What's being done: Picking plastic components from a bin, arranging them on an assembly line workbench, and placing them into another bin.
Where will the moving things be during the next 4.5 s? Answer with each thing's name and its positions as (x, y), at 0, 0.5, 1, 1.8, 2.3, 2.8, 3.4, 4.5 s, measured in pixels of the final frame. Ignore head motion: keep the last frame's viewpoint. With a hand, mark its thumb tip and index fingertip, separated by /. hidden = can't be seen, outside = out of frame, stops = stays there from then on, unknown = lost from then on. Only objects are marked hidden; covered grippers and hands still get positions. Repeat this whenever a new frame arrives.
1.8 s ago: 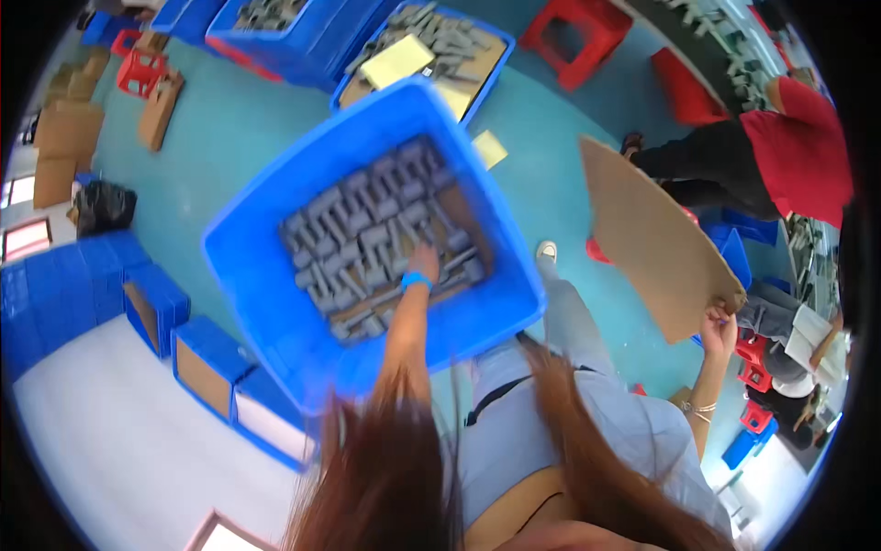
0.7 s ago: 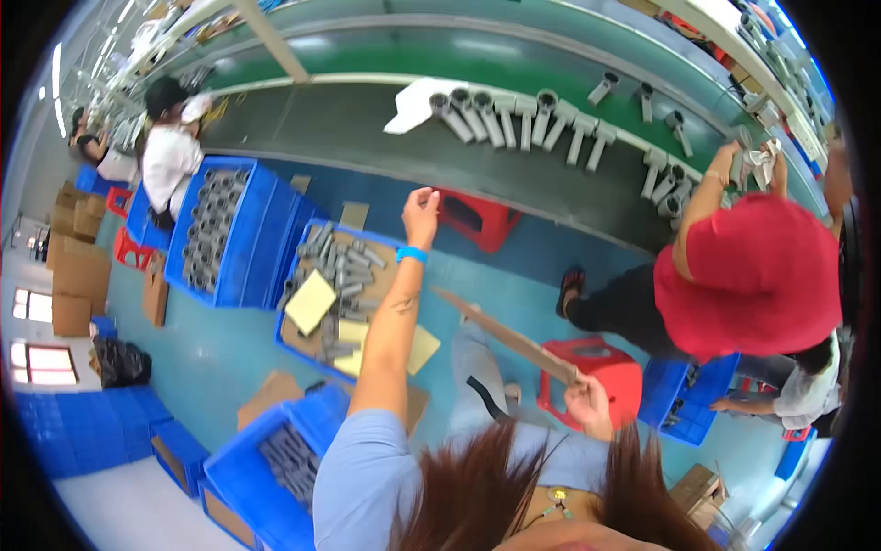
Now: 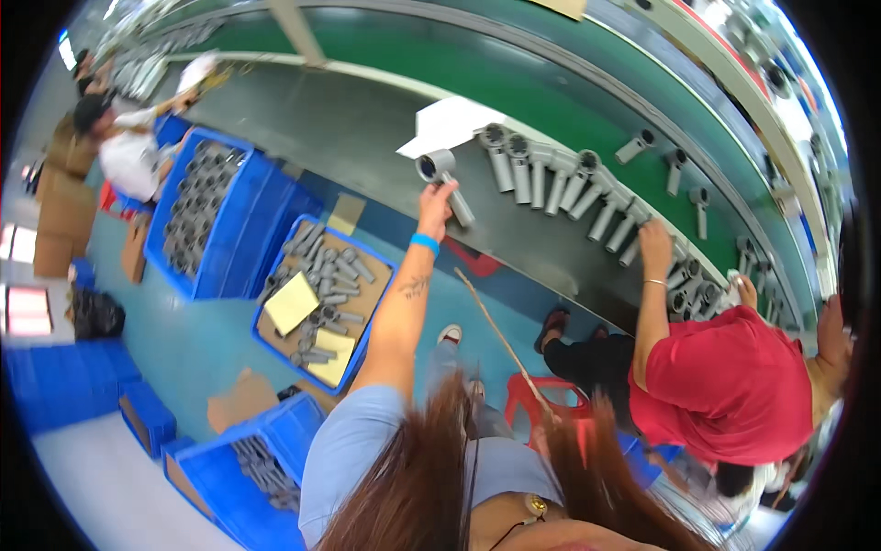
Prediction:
brown cardboard sheet: (507, 344) (467, 383) (439, 424) (452, 442) (455, 443) (453, 435) (441, 434) (408, 440)
grey plastic housing: (445, 186) (304, 502) (277, 525) (331, 463) (324, 476) (325, 469) (332, 457) (331, 484)
left hand: (454, 181)/(452, 182) (314, 475)/(291, 461) (268, 503)/(265, 497) (343, 453)/(351, 450) (337, 461)/(336, 459) (342, 450)/(331, 431) (349, 442)/(341, 433) (333, 479)/(324, 478)
right hand: (564, 405)/(562, 398) (540, 406)/(535, 402) (515, 435)/(513, 434) (526, 474)/(522, 476) (532, 475)/(529, 479) (541, 474)/(539, 474) (532, 483)/(528, 477) (491, 456)/(486, 458)

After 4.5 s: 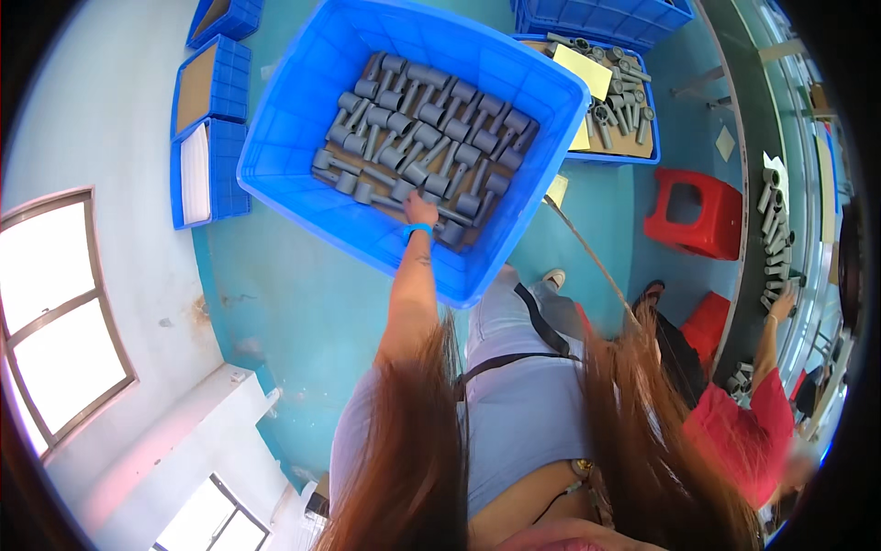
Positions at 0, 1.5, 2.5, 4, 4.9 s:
brown cardboard sheet: (589, 255) (589, 282) (584, 279) (592, 286) (595, 284)
left hand: (429, 204)/(413, 193) (432, 219)/(430, 223) (422, 210)/(418, 211) (446, 226)/(444, 233) (420, 206)/(406, 213)
right hand: (645, 336)/(643, 334) (638, 349)/(635, 350) (626, 346)/(625, 347) (626, 345)/(623, 345) (627, 342)/(623, 338)

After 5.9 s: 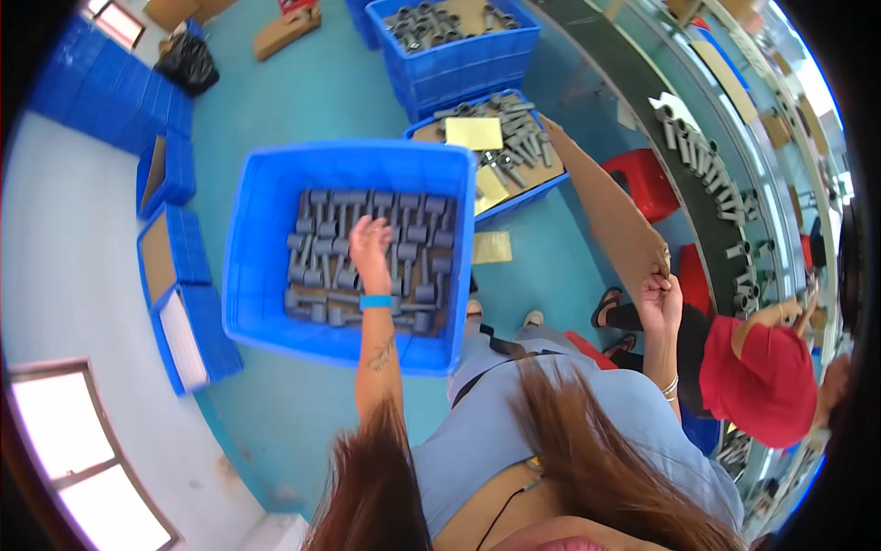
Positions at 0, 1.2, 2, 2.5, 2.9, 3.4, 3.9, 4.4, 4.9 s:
brown cardboard sheet: (613, 214) (371, 272) (359, 256) (356, 267) (361, 254) (369, 245) (359, 250) (358, 246) (349, 252)
left hand: (379, 229)/(372, 218) (371, 344)/(363, 336) (364, 325)/(361, 325) (393, 310)/(368, 318) (442, 275)/(418, 250) (449, 248)/(428, 217) (401, 229)/(374, 211) (365, 224)/(331, 213) (369, 287)/(330, 292)
right hand: (665, 272)/(662, 265) (431, 153)/(417, 147) (414, 177)/(410, 171) (426, 188)/(417, 181) (489, 238)/(477, 223) (586, 349)/(587, 336) (580, 355)/(582, 348) (576, 360)/(578, 354) (573, 339)/(576, 334)

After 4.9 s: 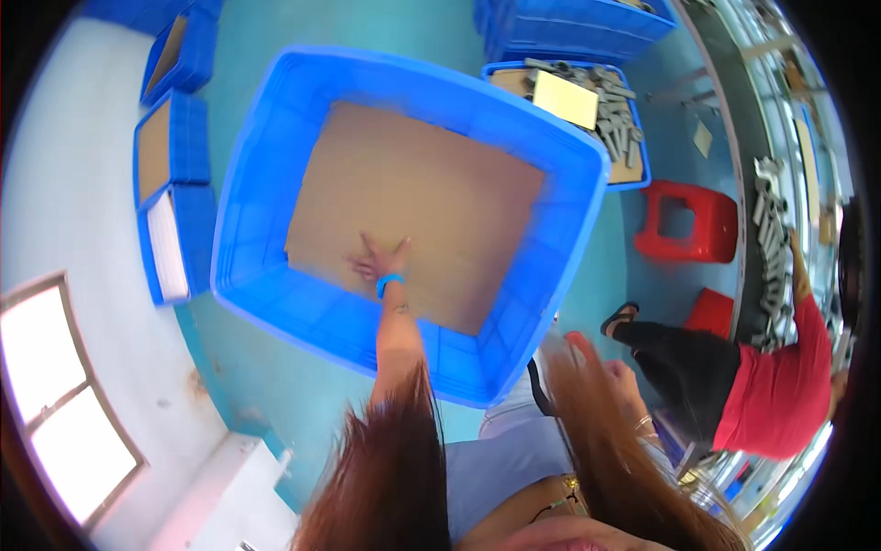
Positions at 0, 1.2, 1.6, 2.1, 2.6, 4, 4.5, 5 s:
brown cardboard sheet: (410, 214) (446, 192) (446, 192) (446, 192) hidden hidden hidden hidden
grey plastic housing: hidden (771, 173) (771, 173) (771, 173) (772, 177) (750, 122) (759, 132) (759, 132)
grey plastic housing: hidden (776, 202) (776, 202) (776, 202) (771, 206) (761, 149) stops
left hand: (410, 239)/(360, 232) (374, 233)/(364, 224) (486, 131)/(473, 134) (741, 194)/(738, 190) (757, 177)/(758, 167) (730, 122)/(731, 110) (737, 121)/(741, 105) (761, 310)/(767, 305)
right hand: (606, 373)/(609, 366) (615, 379)/(613, 372) (645, 339)/(642, 329) (742, 278)/(741, 274) (760, 200)/(756, 208) (758, 152)/(756, 159) (757, 333)/(757, 336) (736, 349)/(739, 355)

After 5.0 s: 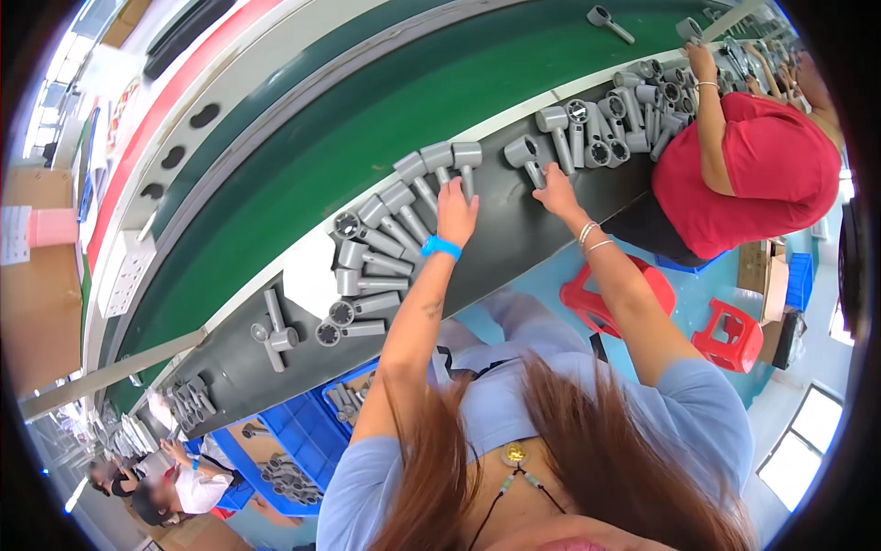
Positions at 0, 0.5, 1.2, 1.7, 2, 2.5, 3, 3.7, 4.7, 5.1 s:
grey plastic housing: (526, 158) (534, 198) (529, 192) (529, 192) (529, 192) (529, 192) (529, 192) (529, 192) (511, 203) (512, 197)
grey plastic housing: (468, 165) (493, 184) (504, 185) (504, 185) (504, 185) (504, 185) (504, 185) (504, 185) (483, 186) (487, 184)
grey plastic housing: (440, 165) (440, 165) (440, 165) (480, 176) (485, 231) (479, 219) (479, 219) (479, 219) (475, 219) (481, 226)
grey plastic housing: (416, 179) (416, 179) (417, 171) (419, 180) (447, 203) (451, 214) (451, 214) (451, 214) (446, 205) (448, 214)
grey plastic housing: (403, 207) (403, 207) (403, 207) (403, 207) (403, 207) (403, 207) (418, 200) (423, 219) (428, 217) (431, 221)
grey plastic housing: (385, 223) (385, 223) (385, 223) (385, 223) (385, 223) (383, 216) (380, 218) (394, 219) (405, 215) (407, 220)
left hand: (472, 201)/(457, 181) (497, 212)/(480, 197) (436, 199)/(417, 187) (438, 208)/(412, 195) (458, 234)/(437, 219) (407, 238)/(388, 227) (405, 231)/(379, 225) (435, 229)/(410, 220) (463, 222)/(441, 221) (464, 224)/(442, 222)
right hand: (540, 191)/(546, 172) (535, 182)/(521, 181) (462, 199)/(467, 192) (510, 183)/(502, 174) (481, 202)/(477, 204) (443, 225)/(442, 216) (447, 207)/(438, 190) (498, 172)/(496, 163) (472, 222)/(481, 205) (476, 225)/(485, 205)

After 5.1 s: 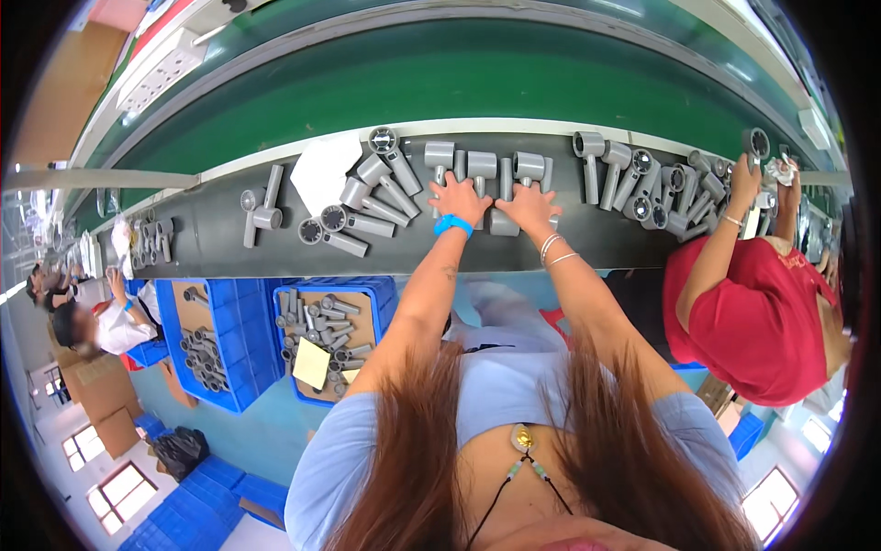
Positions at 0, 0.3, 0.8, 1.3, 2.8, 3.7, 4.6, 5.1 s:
grey plastic housing: (546, 196) (543, 204) (514, 177) (281, 489) (383, 437) (358, 488) hidden hidden
grey plastic housing: (529, 174) (536, 168) (527, 186) (299, 469) (373, 433) (349, 486) hidden hidden
grey plastic housing: (505, 204) (513, 196) (521, 220) (316, 484) (373, 446) (378, 439) hidden hidden
grey plastic housing: (482, 176) (475, 177) (363, 362) (354, 543) (361, 464) (365, 440) hidden hidden
grey plastic housing: (460, 179) (458, 189) (371, 362) (362, 541) (356, 476) (363, 465) hidden hidden
grey plastic housing: (439, 165) (439, 165) (367, 331) (356, 528) (353, 468) (353, 455) hidden hidden
left hand: (488, 198)/(468, 186) (488, 195)/(471, 190) (418, 342)/(412, 332) (374, 516)/(371, 510) (380, 463)/(370, 460) (372, 472)/(379, 456) (344, 480)/(344, 474) (340, 322)/(334, 312)
right hand: (498, 205)/(515, 193) (511, 193)/(522, 191) (530, 170)/(518, 171) (303, 459)/(306, 446) (380, 450)/(384, 437) (349, 475)/(351, 474) (427, 305)/(425, 299) (409, 171)/(424, 158)

